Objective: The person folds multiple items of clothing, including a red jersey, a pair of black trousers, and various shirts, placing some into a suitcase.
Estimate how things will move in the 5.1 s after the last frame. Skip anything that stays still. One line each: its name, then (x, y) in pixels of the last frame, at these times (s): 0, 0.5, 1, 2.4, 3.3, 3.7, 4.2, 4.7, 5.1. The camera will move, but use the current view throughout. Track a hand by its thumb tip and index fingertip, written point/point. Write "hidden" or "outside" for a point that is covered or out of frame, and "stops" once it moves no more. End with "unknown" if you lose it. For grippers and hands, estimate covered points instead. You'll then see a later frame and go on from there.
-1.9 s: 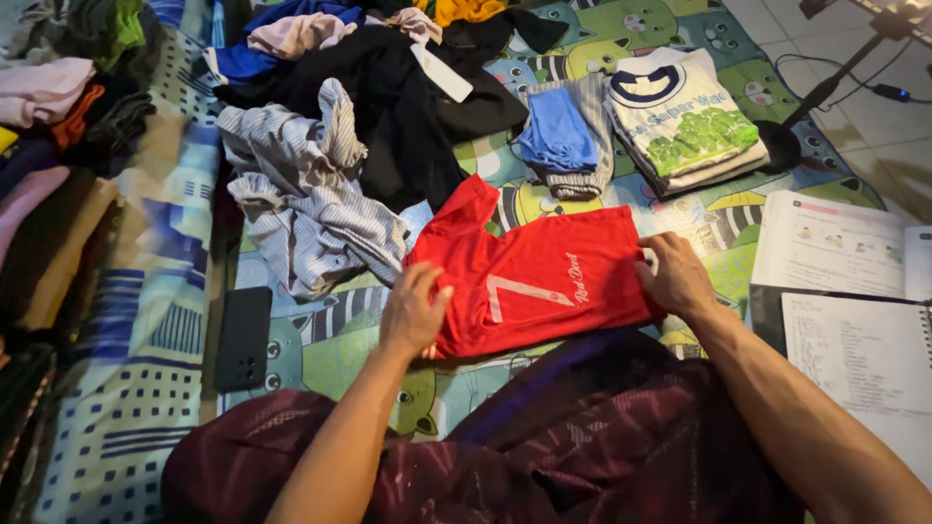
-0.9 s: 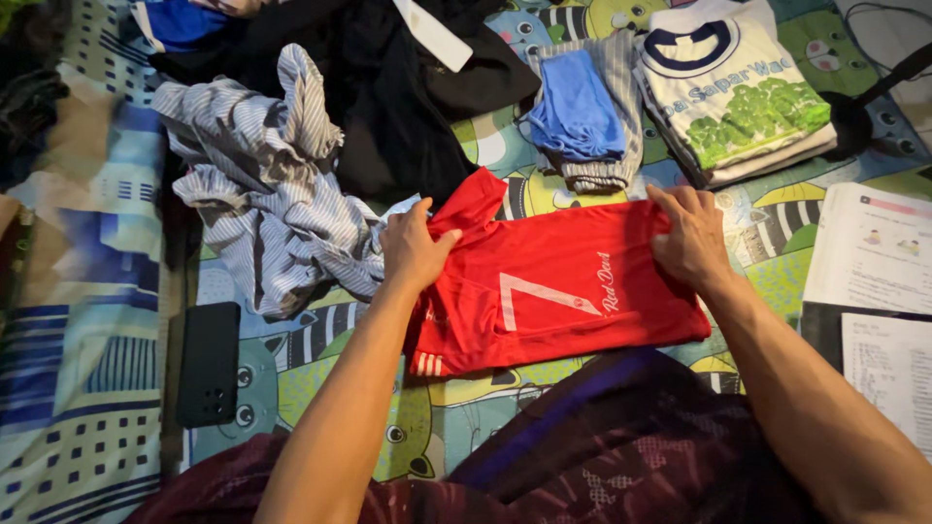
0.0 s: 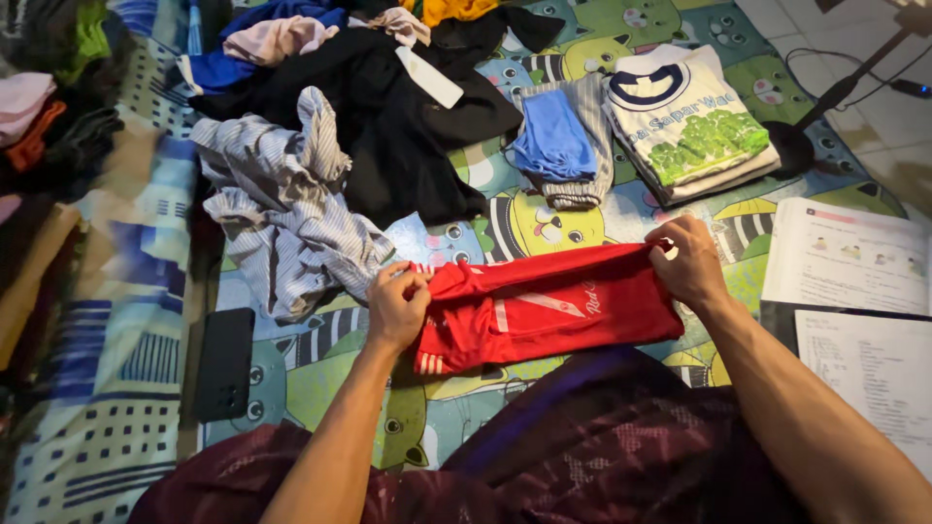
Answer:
red football jersey: (546, 306) (545, 316) (543, 315) (548, 321) (485, 333) (485, 319) (479, 331) (564, 280) (656, 204)
left hand: (425, 285)/(423, 290) (433, 297)/(424, 297) (437, 309)/(426, 306) (460, 312)/(439, 284) (460, 322)/(435, 300) (515, 332)/(495, 321) (465, 296)/(485, 297) (538, 271)/(552, 261) (624, 193)/(627, 176)
right hand: (654, 249)/(651, 241) (652, 282)/(644, 267) (648, 285)/(643, 263) (649, 262)/(661, 258) (520, 341)/(529, 295) (548, 321)/(570, 298) (482, 392)/(465, 381) (603, 288)/(589, 281) (692, 219)/(714, 196)

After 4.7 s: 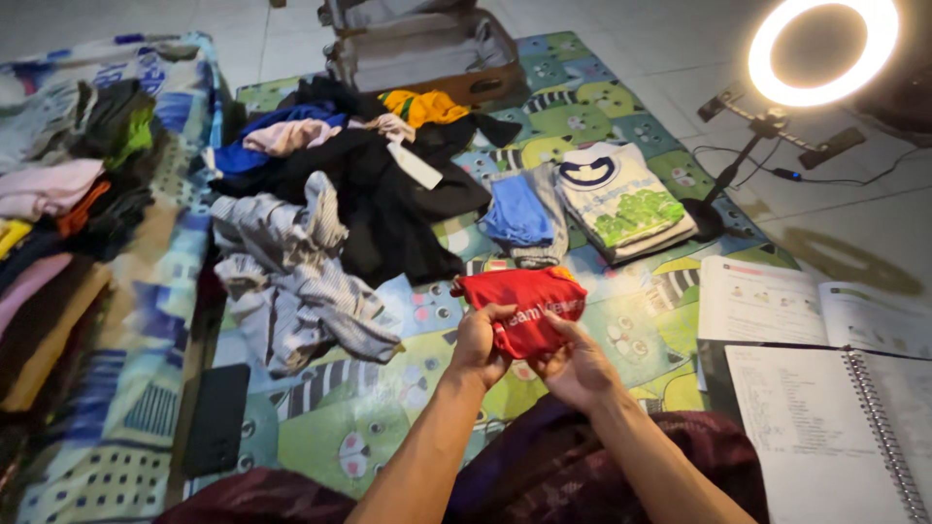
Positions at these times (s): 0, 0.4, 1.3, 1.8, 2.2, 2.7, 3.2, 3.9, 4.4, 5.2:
red football jersey: (524, 306) (600, 239) (616, 181) (615, 180) (614, 183) (605, 187) (602, 204) stops
black trousers: (396, 230) (396, 230) (396, 230) (396, 230) (396, 230) (396, 230) (396, 230) (364, 251) (417, 324) (426, 282)
left hand: (506, 308)/(517, 300) (571, 244)/(573, 231) (589, 217)/(580, 231) (588, 214)/(567, 212) (587, 233)/(568, 225) (546, 270)/(538, 257) (364, 290)/(353, 280) (368, 294)/(379, 303) (384, 370)/(407, 357) (263, 319)/(277, 320)
right hand: (558, 317)/(547, 312) (625, 263)/(640, 246) (647, 205)/(656, 209) (650, 213)/(667, 209) (663, 211)/(672, 190) (613, 245)/(624, 213) (514, 255)/(513, 249) (403, 316)/(402, 316) (430, 281)/(407, 303) (604, 193)/(582, 189)

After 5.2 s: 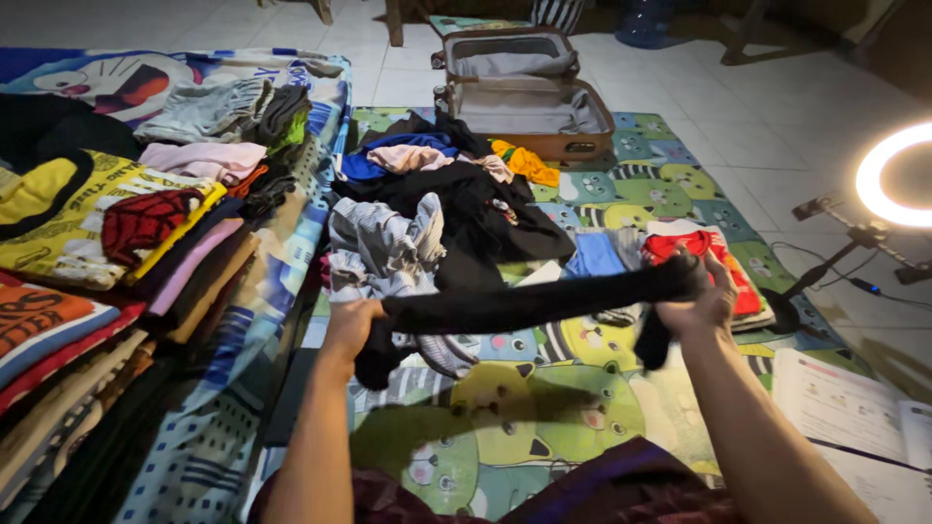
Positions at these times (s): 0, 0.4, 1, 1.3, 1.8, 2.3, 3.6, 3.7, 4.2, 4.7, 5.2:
black trousers: (524, 306) (549, 396) (543, 388) (546, 386) (548, 385) (594, 385) (467, 344) (462, 346) (477, 370) (489, 366) (502, 376)
left hand: (380, 307)/(387, 312) (373, 366)/(366, 366) (392, 400)/(384, 383) (361, 327)/(365, 340) (399, 372)/(382, 339) (447, 346)/(443, 321) (297, 278)/(335, 266) (295, 278)/(334, 268) (329, 313)/(302, 311) (447, 392)/(450, 372) (450, 397)/(450, 385)
right hand: (708, 257)/(685, 250) (703, 352)/(700, 352) (596, 391)/(594, 359) (601, 384)/(609, 358) (567, 391)/(570, 365) (460, 384)/(478, 322) (601, 399)/(621, 378) (607, 398)/(638, 374) (641, 390)/(691, 383) (672, 386)/(677, 393) (715, 379)/(729, 397)

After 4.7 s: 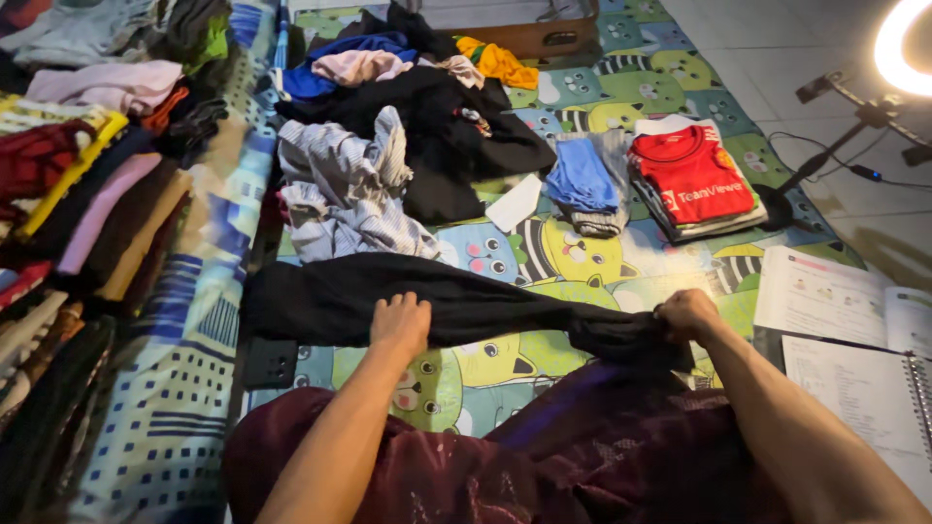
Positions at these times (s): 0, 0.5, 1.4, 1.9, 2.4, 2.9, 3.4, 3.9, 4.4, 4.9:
black trousers: (466, 306) (480, 314) (469, 311) (468, 309) (475, 309) (480, 307) (480, 307) (470, 314) (469, 312) (507, 308)
left hand: (420, 337)/(422, 316) (422, 342)/(423, 329) (450, 352)/(441, 332) (451, 341)/(440, 327) (451, 349)/(442, 338) (473, 323)/(452, 310) (468, 248)/(452, 258) (604, 331)/(614, 291) (551, 345)/(554, 325) (476, 350)/(472, 336)
right hand: (657, 312)/(662, 318) (701, 301)/(716, 318) (634, 259)/(650, 241) (651, 272)/(654, 279) (698, 298)/(695, 301) (695, 297)/(698, 303) (678, 306)/(683, 308) (685, 300)/(685, 307) (663, 311)/(695, 288) (726, 311)/(745, 306)

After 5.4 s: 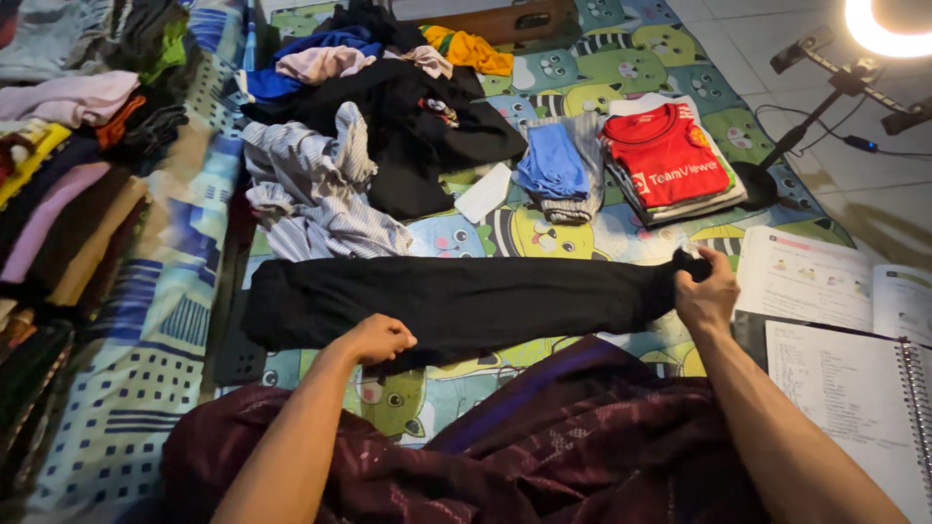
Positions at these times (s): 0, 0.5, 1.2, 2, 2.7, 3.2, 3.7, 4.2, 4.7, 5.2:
black trousers: (466, 304) (414, 318) (417, 312) (498, 297) (508, 304) (502, 297) (499, 300) stops
left hand: (414, 342)/(411, 346) (387, 330)/(374, 328) (313, 311)/(305, 341) (519, 345)/(518, 308) (431, 351)/(431, 335) (454, 350)/(446, 319) (439, 321)/(427, 316) (442, 335)/(435, 326) (415, 322)/(413, 323) (434, 336)/(413, 323)
right hand: (684, 270)/(703, 248) (479, 306)/(497, 273) (559, 304)/(571, 313) (576, 280)/(569, 297) (554, 289)/(569, 298) (563, 284)/(574, 283) (572, 279)/(575, 293) (570, 277)/(583, 287) (569, 285)/(568, 294) (558, 299)/(571, 309)

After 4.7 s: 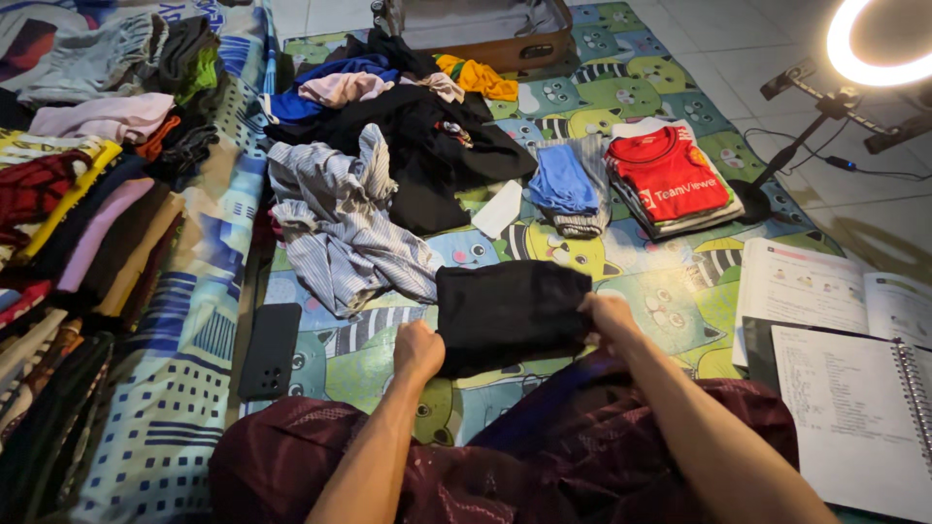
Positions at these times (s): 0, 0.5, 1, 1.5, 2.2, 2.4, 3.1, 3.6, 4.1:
black trousers: (513, 313) (513, 317) (513, 318) (510, 316) (517, 321) (522, 319) (533, 318) (535, 322) (517, 343)
left hand: (432, 331)/(429, 332) (451, 345)/(429, 332) (464, 361)/(432, 332) (444, 332)/(429, 334) (455, 337)/(445, 325) (456, 333)/(445, 337) (457, 328)/(444, 317) (447, 315)/(429, 318) (445, 317)/(450, 317)
right hand: (584, 297)/(583, 307) (570, 312)/(582, 322) (563, 325)/(588, 313) (560, 325)/(572, 319) (461, 313)/(440, 283) (468, 297)/(467, 282) (481, 318)/(484, 280) (492, 310)/(507, 270) (512, 329)/(539, 302)

